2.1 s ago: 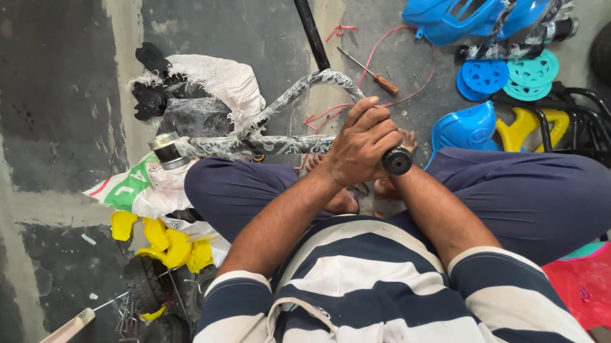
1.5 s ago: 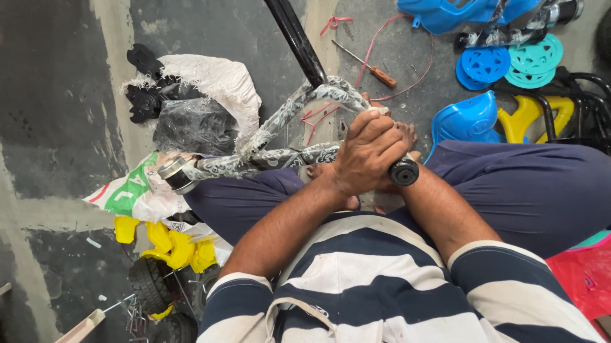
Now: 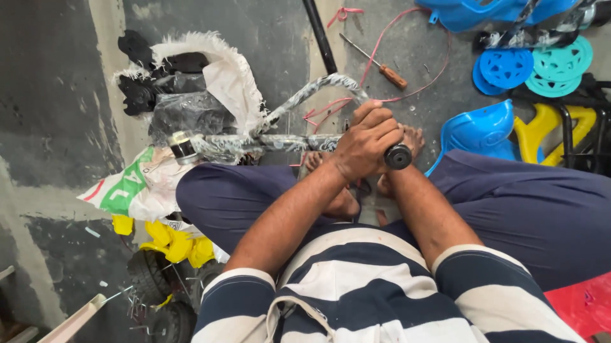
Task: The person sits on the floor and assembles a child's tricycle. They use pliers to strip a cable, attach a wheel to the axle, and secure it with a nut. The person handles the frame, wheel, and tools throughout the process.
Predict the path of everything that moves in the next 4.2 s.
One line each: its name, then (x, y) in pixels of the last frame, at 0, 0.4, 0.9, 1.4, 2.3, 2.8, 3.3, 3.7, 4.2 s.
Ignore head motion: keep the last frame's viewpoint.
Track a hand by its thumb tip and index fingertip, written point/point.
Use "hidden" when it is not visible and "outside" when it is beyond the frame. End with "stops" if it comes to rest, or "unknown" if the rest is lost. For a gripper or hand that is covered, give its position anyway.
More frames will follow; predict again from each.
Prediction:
plastic-wrapped tricycle frame: (298, 135) (303, 124) (283, 132) (275, 127) (239, 152) (248, 148) (250, 134) (254, 134) (254, 131)
red-handled pliers: hidden hidden (366, 198) (383, 119) (358, 105) (420, 106) (383, 205) (422, 233) (380, 205)
left hand: (393, 153)/(399, 138) (406, 143)/(409, 126) (384, 156)/(384, 139) (371, 141)/(367, 125) (347, 156)/(331, 143) (349, 153)/(339, 134) (356, 154)/(339, 132) stops
right hand: (394, 115)/(381, 100) (334, 145)/(320, 137) (365, 198)/(369, 203) (450, 239)/(452, 242) (368, 117)/(371, 108) (411, 102)/(414, 76) (364, 192)/(385, 176) (382, 200)/(419, 190) (375, 186)/(394, 171)

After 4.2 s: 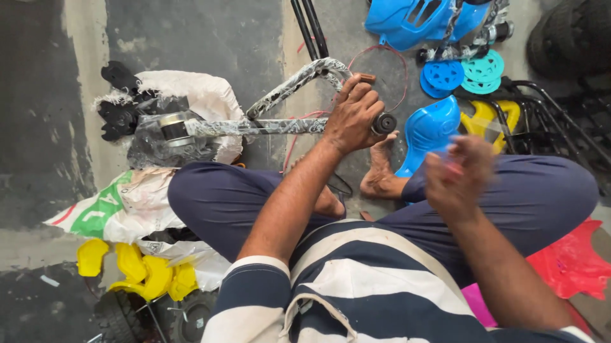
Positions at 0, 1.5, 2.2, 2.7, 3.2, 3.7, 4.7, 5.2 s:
plastic-wrapped tricycle frame: (284, 120) (279, 121) (280, 122) (280, 122) (280, 122) (277, 124) (277, 123) (279, 107)
red-handled pliers: (454, 157) (435, 133) (452, 136) (469, 148) (392, 150) (403, 163) (481, 146) (505, 146)
left hand: (395, 135)/(376, 112) (382, 125)/(372, 107) (378, 122)/(371, 105) (376, 124)/(370, 106) (375, 122)/(369, 106) (375, 125)/(369, 107) (380, 126)/(365, 110) (386, 121)/(373, 103)
right hand: (425, 154)/(451, 132) (414, 154)/(442, 118) (446, 155)/(438, 133) (436, 166)/(426, 140) (397, 153)/(383, 161) (415, 141)/(395, 140) (472, 168)/(449, 136) (517, 164)/(467, 136)

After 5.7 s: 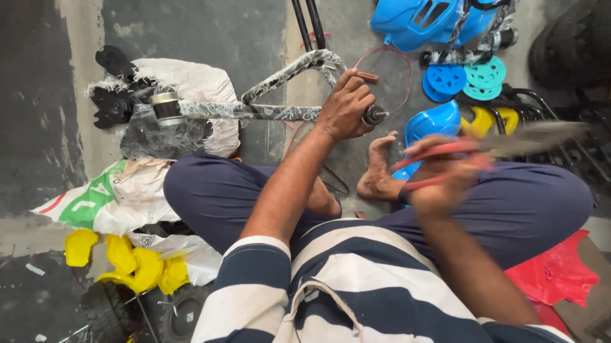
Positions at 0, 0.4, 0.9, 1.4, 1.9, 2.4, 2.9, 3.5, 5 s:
plastic-wrapped tricycle frame: (279, 107) (277, 97) (273, 95) (269, 104) (272, 98) (266, 97) (263, 97) (264, 85) (264, 85)
red-handled pliers: (477, 152) (513, 139) (479, 134) (386, 146) (370, 166) (342, 183) (350, 185) (356, 194) (356, 194)
left hand: (370, 121)/(367, 107) (369, 110)/(367, 93) (363, 115)/(361, 97) (356, 113)/(353, 99) (338, 110)/(332, 84) (325, 93)/(307, 64) (311, 78)/(301, 70) (314, 135)/(314, 131) (214, 189)/(189, 180)
right hand: (456, 158)/(432, 141) (498, 160)/(462, 126) (447, 147)/(428, 119) (392, 137)/(376, 129) (359, 158)/(362, 172) (336, 184)/(348, 171) (339, 177)/(343, 160) (442, 215)/(454, 200) outside

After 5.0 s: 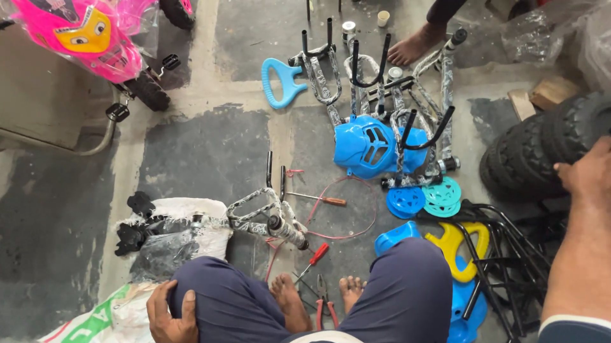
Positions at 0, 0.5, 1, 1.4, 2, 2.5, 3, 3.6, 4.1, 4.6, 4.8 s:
black treaded plastic wheel: (584, 129) (554, 155) (349, 220) (313, 241) (393, 244) hidden hidden (373, 243) (351, 247) stops
left hand: (191, 292)/(173, 283) (185, 266)/(169, 256) (278, 260)/(285, 231) (281, 271)/(277, 231) (222, 274)/(218, 266) (217, 283)/(212, 279) (187, 300)/(181, 302) (181, 280)/(173, 271) (179, 265)/(177, 259) (166, 292)/(167, 289) (165, 304)/(168, 300)
right hand: (555, 164)/(608, 142) (485, 198)/(536, 178) (420, 249)/(395, 217) (354, 265)/(350, 221) (387, 243)/(413, 209) unknown

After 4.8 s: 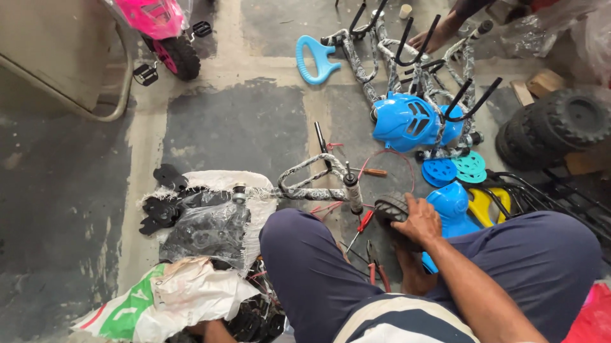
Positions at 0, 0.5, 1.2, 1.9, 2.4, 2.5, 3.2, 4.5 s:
black treaded plastic wheel: (396, 217) (430, 165) (316, 228) (283, 249) (280, 255) (283, 257) (305, 237) (289, 261)
left hand: (200, 297)/(201, 294) (180, 310)/(183, 304) (276, 259)/(276, 244) (295, 261)/(281, 245) (260, 256)/(251, 250) (259, 258)/(251, 253) (279, 234)/(272, 227) (253, 264)/(246, 259)
right hand: (394, 225)/(410, 194) (453, 171)/(477, 142) (338, 214)/(336, 189) (297, 253)/(292, 245) (290, 260)/(283, 257) (288, 260)/(284, 257) (312, 240)/(294, 179) (384, 254)/(380, 252)

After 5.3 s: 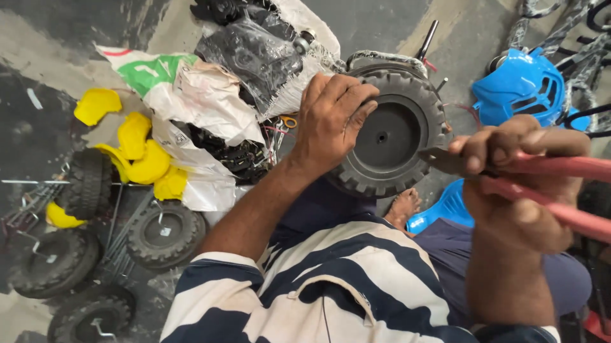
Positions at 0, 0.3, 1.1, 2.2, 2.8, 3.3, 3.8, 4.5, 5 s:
red-handled pliers: (520, 179) (495, 196) (505, 171) (400, 205) (400, 202) (403, 203) (518, 200) (417, 177) (423, 174)
black treaded plastic wheel: (385, 133) (377, 133) (373, 137) (352, 142) (357, 133) (357, 135) (368, 138) (364, 137) (363, 140)
left hand: (375, 106)/(374, 91) (372, 106)/(370, 90) (358, 99)/(357, 83) (292, 102)/(299, 93) (352, 147)/(353, 138) (343, 137)/(333, 117) (346, 121)/(329, 75) (342, 123)/(326, 77) (339, 121)/(325, 78)
right hand: (536, 202)/(541, 158) (468, 193)/(471, 170) (470, 152)/(474, 153) (395, 191)/(401, 195) (395, 188)/(401, 191) (397, 188)/(404, 190) (574, 244)/(558, 205) (383, 169)/(400, 165) (388, 164)/(397, 155)

